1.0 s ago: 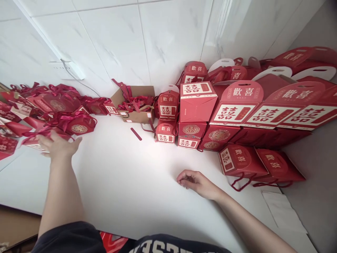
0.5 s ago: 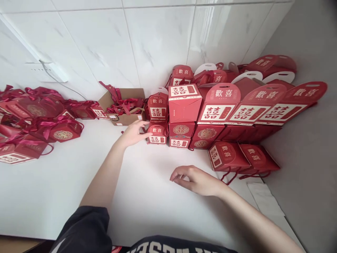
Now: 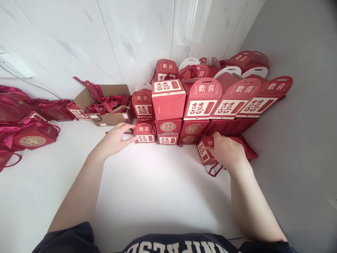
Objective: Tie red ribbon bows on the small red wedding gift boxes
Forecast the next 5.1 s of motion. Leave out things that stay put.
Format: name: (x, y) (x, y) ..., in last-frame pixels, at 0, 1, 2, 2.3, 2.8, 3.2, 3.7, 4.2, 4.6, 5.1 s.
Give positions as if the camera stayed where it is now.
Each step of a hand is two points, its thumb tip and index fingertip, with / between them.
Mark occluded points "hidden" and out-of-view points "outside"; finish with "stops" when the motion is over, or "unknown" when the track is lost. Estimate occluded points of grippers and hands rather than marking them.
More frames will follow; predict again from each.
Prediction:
small red wedding gift box with cord handles: (212, 150) (162, 164) (161, 164) (163, 164) (163, 164) (163, 164) (162, 165) (163, 166) (161, 167) (159, 175)
left hand: (137, 137)/(137, 127) (154, 154)/(158, 157) (145, 157)/(151, 162) (144, 156)/(150, 161) (146, 156)/(152, 160) (154, 159)/(163, 148) (157, 161)/(168, 136) (158, 175)/(168, 151) (156, 175)/(168, 151) (99, 116)/(98, 116)
right hand: (209, 144)/(214, 142) (180, 169)/(177, 174) (171, 169)/(171, 171) (182, 161)/(187, 165) (182, 161)/(185, 164) (178, 168)/(173, 162) (171, 173)/(170, 170) (171, 165)/(165, 153) (169, 165)/(167, 164) (172, 150)/(169, 149)

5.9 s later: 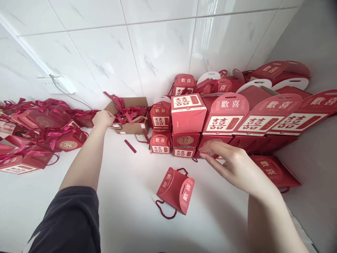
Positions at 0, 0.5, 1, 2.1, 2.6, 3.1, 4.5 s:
red satin ribbon: hidden (101, 100) (159, 161) (186, 166) (185, 158) (185, 184) (197, 153)
right hand: (207, 156)/(203, 157) (206, 156)/(203, 157) (181, 163)/(176, 150) (192, 164)/(190, 165) (198, 157)/(196, 169) (198, 209)/(185, 193) (207, 148)/(192, 145)

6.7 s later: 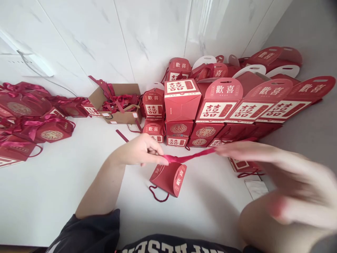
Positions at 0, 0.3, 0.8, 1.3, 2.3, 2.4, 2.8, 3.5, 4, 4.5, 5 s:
red satin ribbon: (189, 157) (173, 160) (202, 186) (197, 189) (178, 167) (178, 168) (177, 173) (178, 173) (175, 173) (170, 169) (177, 178)
left hand: (168, 163)/(163, 166) (176, 170)/(164, 172) (170, 169)/(174, 168) (174, 176)/(179, 173) (158, 168)/(165, 158) (156, 164)/(165, 152) (155, 161)/(164, 151) (154, 151)/(155, 152) (159, 159)/(158, 160) (125, 136)/(123, 135) (162, 170)/(159, 159)
right hand: (225, 190)/(206, 149) (170, 163)/(176, 165) (196, 175)/(194, 173) (185, 172)/(185, 168) (174, 153)/(174, 160) (171, 158)/(172, 165) (166, 159)/(166, 168) (166, 159)/(161, 163) (166, 161)/(163, 168) (189, 159)/(187, 163) (181, 179)/(183, 179)

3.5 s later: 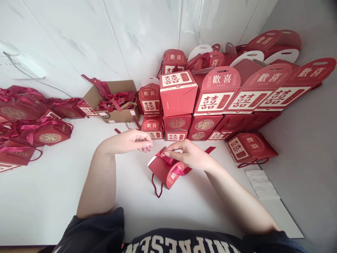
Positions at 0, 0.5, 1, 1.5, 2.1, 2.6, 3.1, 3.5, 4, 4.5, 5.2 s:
small red wedding gift box with cord handles: (166, 168) (166, 168) (166, 168) (165, 166) (174, 160) (171, 159) stops
red satin ribbon: (177, 167) (175, 167) (170, 164) (177, 172) (177, 154) (172, 151) (172, 151) (176, 150) (175, 127) (172, 134) (171, 136)
left hand: (152, 147)/(153, 148) (158, 155)/(158, 156) (123, 135)/(121, 134) (163, 165)/(158, 155) (170, 156)/(160, 160) (158, 153)/(152, 159) (138, 151)/(132, 156) (140, 144)/(143, 149) (173, 117)/(169, 107) (179, 122)/(174, 125) (178, 122)/(175, 125)
right hand: (165, 154)/(161, 159) (165, 156)/(163, 163) (188, 153)/(187, 156) (181, 173)/(183, 172) (186, 153)/(189, 157) (185, 150)/(189, 152) (202, 142)/(205, 145) (207, 121)/(214, 109) (188, 116)/(192, 108) (182, 119)/(183, 122) (180, 119)/(177, 122)

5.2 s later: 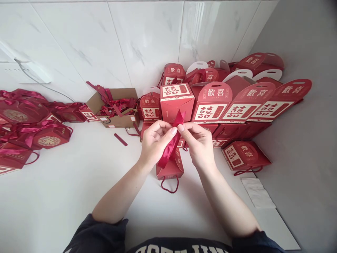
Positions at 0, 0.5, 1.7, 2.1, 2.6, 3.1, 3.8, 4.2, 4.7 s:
red satin ribbon: (171, 143) (183, 139) (175, 133) (182, 133) (168, 148) (169, 154) (177, 158) (163, 165) (156, 170)
left hand: (177, 129)/(174, 133) (167, 178)/(181, 152) (170, 171)/(177, 169) (174, 166)/(179, 164) (176, 167)/(179, 167) (176, 167)/(176, 167) (176, 161)/(172, 167) (177, 162)/(166, 168) unknown
right hand: (179, 127)/(176, 130) (192, 128)/(190, 136) (179, 117)/(180, 127) (188, 115)/(189, 125) (182, 143)/(179, 143) (173, 159)/(174, 159) (173, 170)/(168, 172) (148, 178)/(146, 180) (162, 166)/(162, 164)

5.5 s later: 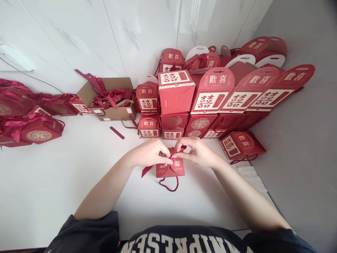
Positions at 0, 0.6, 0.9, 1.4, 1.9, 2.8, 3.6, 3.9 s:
red satin ribbon: (170, 157) (158, 163) (162, 161) (176, 161) (176, 162) (174, 163) (174, 152) (172, 152)
left hand: (174, 162)/(166, 166) (168, 160)/(168, 165) (168, 161)/(171, 163) (168, 153)/(168, 157) (166, 154)/(166, 159) (166, 154)/(166, 158) (168, 155)/(167, 159) (168, 155)/(167, 153)
right hand: (175, 156)/(179, 155) (176, 168)/(173, 168) (176, 166)/(176, 166) (174, 154)/(169, 154) (178, 154)/(173, 152) (179, 153)/(175, 147) (176, 146)/(173, 151) (176, 151)/(181, 158)

